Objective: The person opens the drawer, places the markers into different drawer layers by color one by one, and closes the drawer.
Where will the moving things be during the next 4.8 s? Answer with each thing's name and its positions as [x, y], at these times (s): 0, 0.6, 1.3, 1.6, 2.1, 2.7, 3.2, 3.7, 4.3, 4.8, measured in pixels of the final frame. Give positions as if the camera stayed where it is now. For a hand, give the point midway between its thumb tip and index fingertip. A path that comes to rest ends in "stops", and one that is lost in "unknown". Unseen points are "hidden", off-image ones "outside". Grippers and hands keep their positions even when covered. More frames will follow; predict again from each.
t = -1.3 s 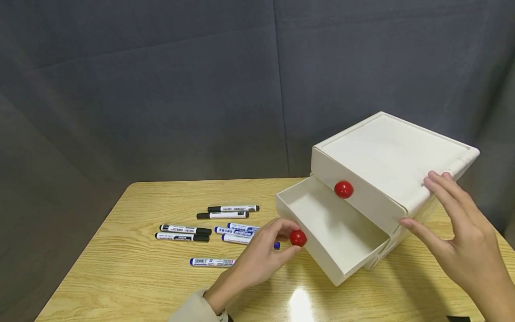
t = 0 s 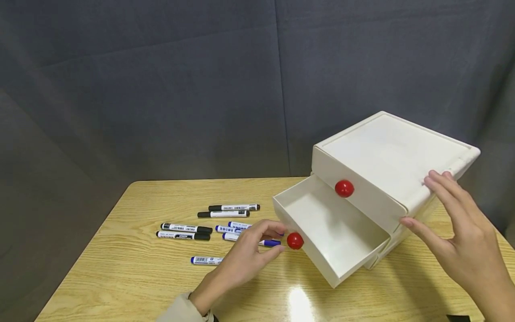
left hand: [286, 234] [266, 233] [247, 234] [241, 234] [231, 235] [222, 237] [217, 244] [213, 252] [213, 255] [218, 253]

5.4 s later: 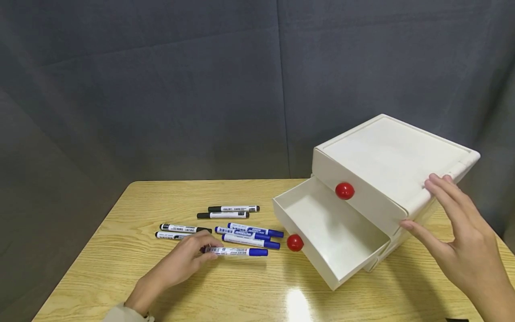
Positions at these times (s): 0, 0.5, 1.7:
blue-capped marker: [235, 251] [243, 242] [263, 222]
left hand: [224, 246] [230, 237] [247, 215]

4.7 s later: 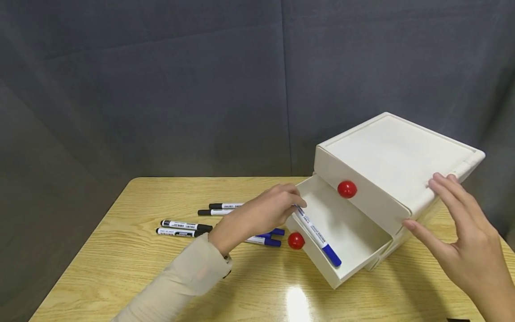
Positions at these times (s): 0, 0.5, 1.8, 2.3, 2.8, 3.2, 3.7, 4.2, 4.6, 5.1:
left hand: [300, 206] [298, 205] [266, 199] [259, 202] [250, 206] [248, 210] [245, 214] [242, 217] [241, 221] [239, 225]

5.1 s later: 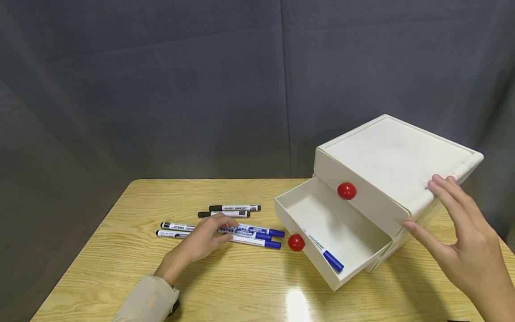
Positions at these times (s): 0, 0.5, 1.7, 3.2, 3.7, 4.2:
blue-capped marker: [252, 241] [252, 242] [253, 242] [245, 227] [245, 218] [250, 210]
left hand: [239, 227] [238, 233] [238, 238] [231, 220] [231, 212] [233, 205]

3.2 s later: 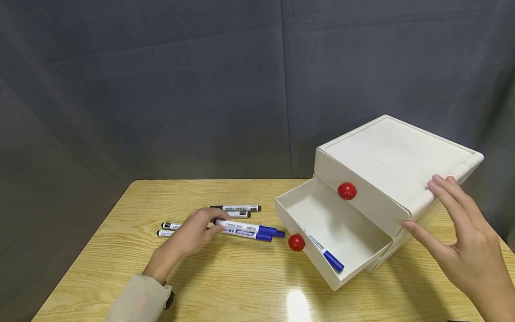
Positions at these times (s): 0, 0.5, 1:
blue-capped marker: [245, 227] [246, 218] [250, 210]
left hand: [232, 220] [231, 212] [234, 205]

